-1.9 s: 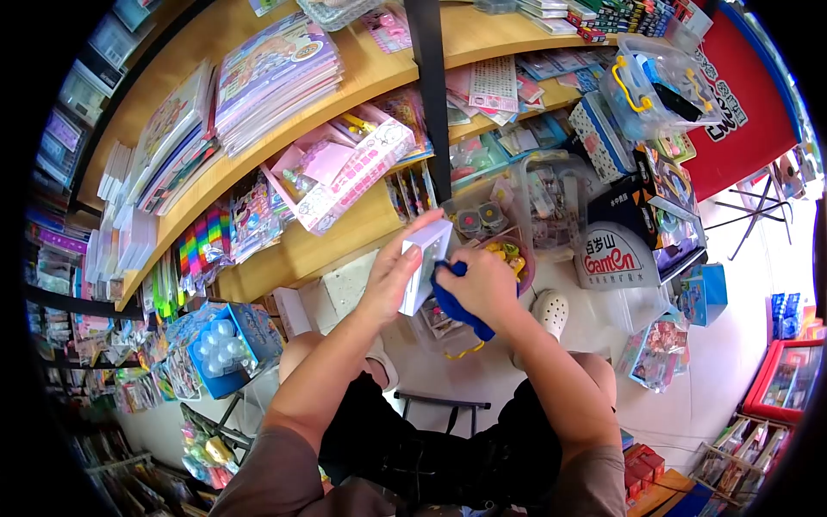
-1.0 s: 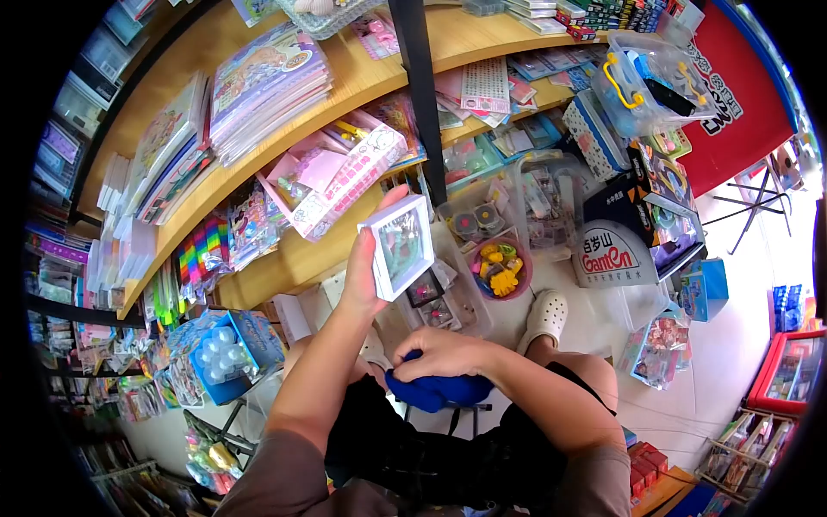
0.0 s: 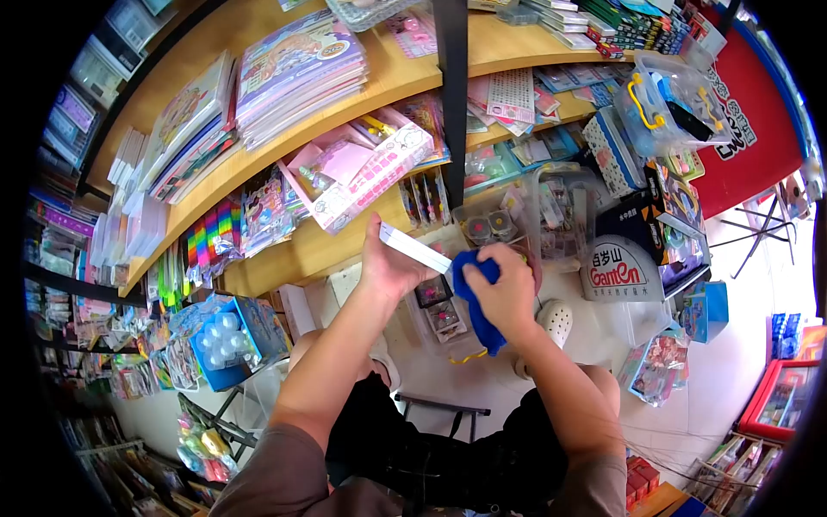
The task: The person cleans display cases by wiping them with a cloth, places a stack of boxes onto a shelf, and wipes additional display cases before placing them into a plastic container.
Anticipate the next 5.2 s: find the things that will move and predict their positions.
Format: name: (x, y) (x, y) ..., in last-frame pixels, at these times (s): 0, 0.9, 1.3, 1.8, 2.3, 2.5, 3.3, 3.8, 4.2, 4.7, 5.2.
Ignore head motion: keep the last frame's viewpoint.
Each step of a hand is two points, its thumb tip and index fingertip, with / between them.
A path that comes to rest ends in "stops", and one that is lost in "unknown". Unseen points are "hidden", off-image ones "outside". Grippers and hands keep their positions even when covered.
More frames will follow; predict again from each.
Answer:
white display case with green bead jewelry: (415, 249) (430, 255) (446, 245) (464, 270) (415, 229) (441, 249) (439, 241) (432, 233) (426, 240) (460, 246) (472, 242)
blue cleaning cloth: (477, 300) (456, 298) (490, 312) (496, 240) (484, 313) (500, 250) (476, 289) (430, 282) (414, 321) (430, 318) (451, 314)
left hand: (371, 212)/(412, 229) (387, 222)/(430, 231) (412, 221)/(442, 213) (440, 238)/(463, 239) (379, 210)/(404, 211) (417, 223)/(436, 217) (388, 224)/(431, 199) (341, 215)/(418, 196) (366, 222)/(423, 207) (403, 234)/(452, 239) (431, 230)/(467, 243)
right hand: (470, 271)/(481, 261) (451, 282)/(460, 261) (489, 254)/(479, 261) (503, 219)/(497, 212) (465, 285)/(477, 269) (504, 231)/(515, 218) (475, 286)/(490, 268) (422, 295)/(437, 263) (408, 298)/(415, 267) (420, 284)/(427, 255) (433, 304)/(449, 251)

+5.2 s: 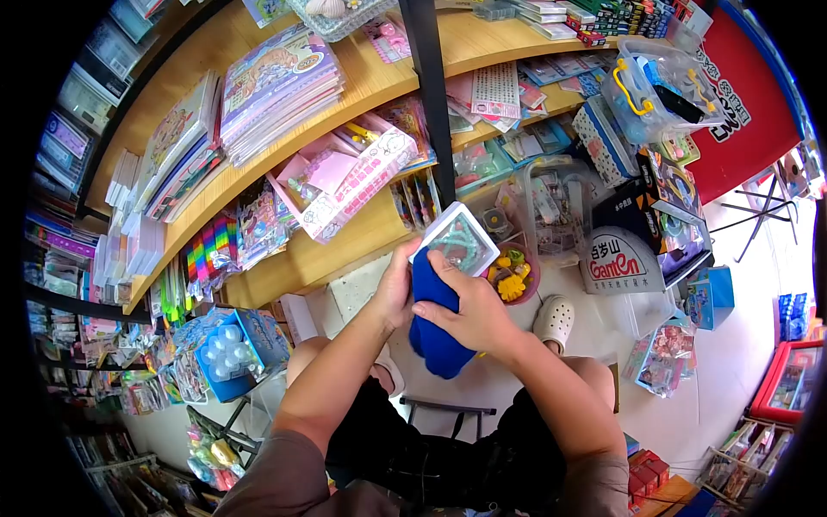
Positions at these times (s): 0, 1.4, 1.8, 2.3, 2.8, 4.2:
white display case with green bead jewelry: (457, 243) (408, 246) (426, 254) (422, 264) (417, 256) (427, 261)
blue cleaning cloth: (438, 317) (432, 328) (405, 302) (490, 288) (416, 309) (419, 331)
left hand: (414, 234)/(453, 244) (346, 242)/(440, 214) (377, 265)/(428, 243) (381, 257)/(421, 246) (361, 253)/(418, 235) (411, 278)/(413, 229)
right hand: (419, 307)/(433, 253) (419, 326)/(422, 295) (401, 315)/(397, 281) (425, 315)/(415, 298) (425, 323)/(404, 288) (415, 266)/(415, 256)

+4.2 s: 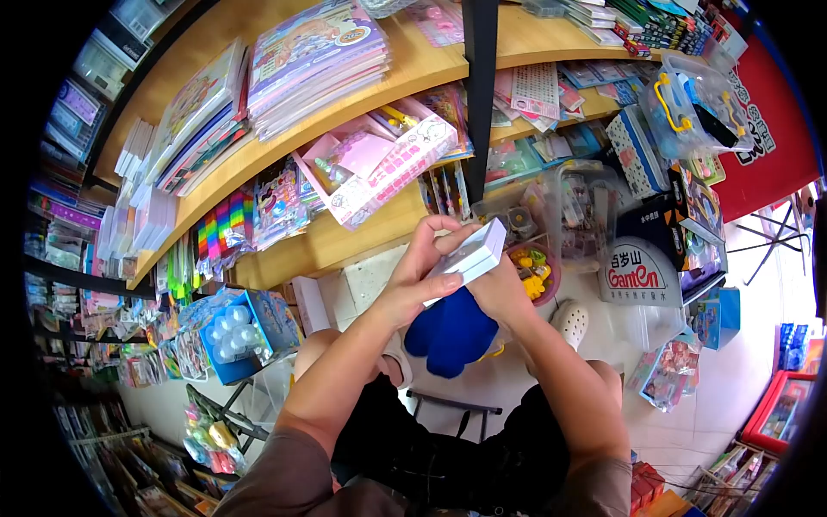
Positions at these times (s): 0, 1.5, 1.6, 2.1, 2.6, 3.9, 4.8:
white display case with green bead jewelry: (467, 260) (441, 229) (438, 228) (203, 250) (134, 215) stops
blue cleaning cloth: (451, 331) (512, 300) (514, 298) (499, 302) (497, 309) (583, 278) (608, 298)
left hand: (458, 279)/(459, 225) (391, 200)/(471, 206) (384, 199)/(471, 206) (166, 256)/(197, 229) (118, 220)/(129, 217) (436, 348)/(438, 334) (464, 305)/(450, 272)
right hand: (453, 263)/(451, 252) (505, 266)/(509, 263) (509, 263)/(512, 261) (498, 263)/(504, 264) (498, 273)/(502, 267) (620, 260)/(604, 262) (641, 282)/(635, 279)

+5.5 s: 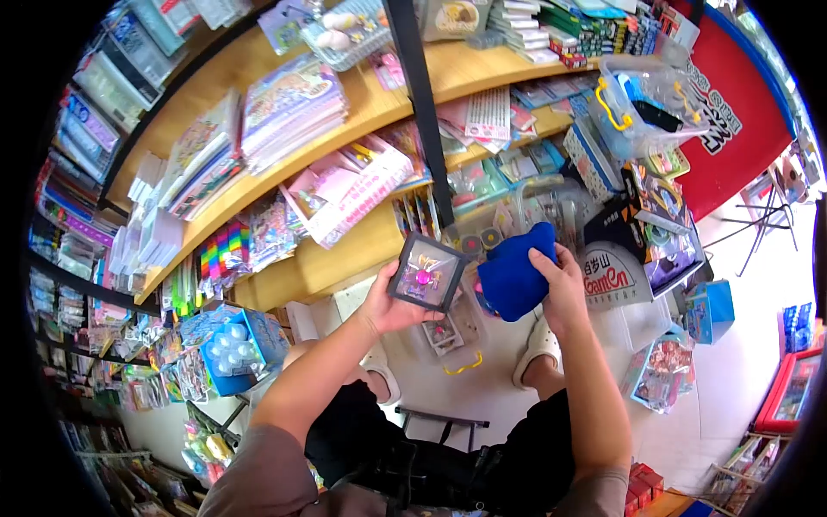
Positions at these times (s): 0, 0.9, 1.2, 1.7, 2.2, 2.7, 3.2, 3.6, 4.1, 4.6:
blue cleaning cloth: (516, 273) (440, 256) (417, 286) (428, 302) (434, 292) (437, 289) (458, 235) (461, 262) (407, 262) (453, 311)
black display case with pink ornament: (426, 273) (413, 279) (391, 258) (416, 249) (410, 258) (406, 271) (404, 270) (414, 283) (444, 252) (391, 254)
left hand: (393, 257)/(445, 263) (395, 280)/(427, 267) (375, 262)/(402, 246) (429, 270)/(398, 229) (379, 237)/(398, 228) (391, 256)/(418, 239) (382, 252)/(416, 235) (397, 277)/(426, 244) (387, 241)/(427, 235) (360, 229)/(402, 224)
right hand: (534, 249)/(539, 242) (447, 233)/(458, 231) (416, 269)/(435, 260) (431, 267)/(449, 262) (429, 265)/(442, 249) (441, 259)/(452, 248) (458, 233)/(468, 210) (453, 244)/(462, 240) (397, 283)/(417, 248) (449, 304)/(451, 278)

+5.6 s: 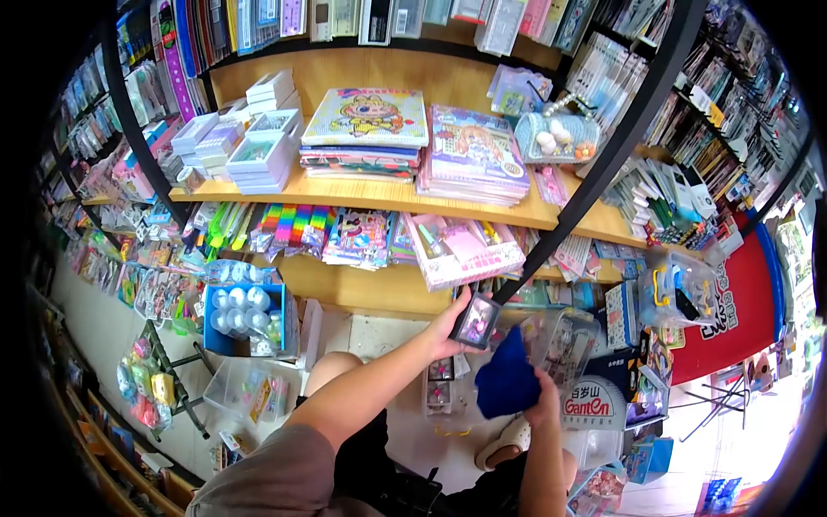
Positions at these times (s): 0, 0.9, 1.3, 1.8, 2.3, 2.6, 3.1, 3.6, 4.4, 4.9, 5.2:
blue cleaning cloth: (507, 376) (491, 364) (534, 355) (512, 337) (505, 342) (497, 358) (489, 364) (493, 377) (505, 355) (514, 354) (506, 357)
black display case with pink ornament: (476, 321) (474, 313) (480, 321) (487, 348) (487, 351) (488, 345) (484, 344) (498, 326) (500, 339) (502, 340) (500, 347)
left hand: (463, 289)/(491, 296) (457, 277)/(490, 287) (464, 283)/(498, 298) (490, 313)/(509, 330) (490, 318)/(504, 331) (490, 318)/(502, 326) (493, 319)/(499, 325) (494, 296)/(512, 300) (510, 321)/(520, 316) (509, 315)/(521, 316) (515, 330)/(522, 320)
right hand: (537, 368)/(527, 365) (535, 337)/(521, 335) (541, 343)/(539, 337) (498, 347)/(505, 330) (499, 356)/(497, 338) (499, 366)/(502, 357) (489, 378)/(493, 374) (505, 372)/(500, 372) (516, 330)/(521, 335) (518, 335)/(524, 340) (511, 338)/(520, 345)

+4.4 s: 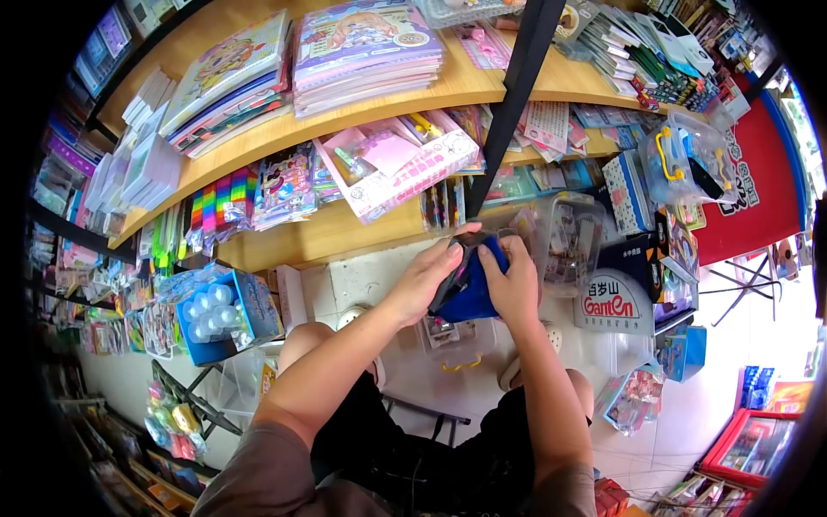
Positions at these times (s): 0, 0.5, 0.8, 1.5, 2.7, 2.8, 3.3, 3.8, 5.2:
blue cleaning cloth: (476, 284) (487, 281) (478, 286) (459, 322) (499, 287) (474, 284) (459, 321) (505, 318) (497, 293)
black display case with pink ornament: (454, 271) (458, 271) (459, 280) (496, 258) (469, 253) (468, 253) (482, 254) (486, 252) (502, 260)
left hand: (458, 245)/(479, 230) (457, 236)/(481, 229) (471, 255)/(484, 235) (496, 285)/(505, 232) (454, 253)/(473, 207) (457, 257)/(473, 209) (474, 265)/(480, 214) (461, 248)/(493, 201) (480, 235)/(508, 220)
right hand: (482, 248)/(493, 252) (485, 255)/(497, 258) (478, 260)/(494, 265) (474, 268)/(469, 271) (474, 294)/(479, 261) (470, 292)/(476, 262) (456, 311)/(451, 293) (519, 288)/(513, 272) (482, 290)/(491, 284)

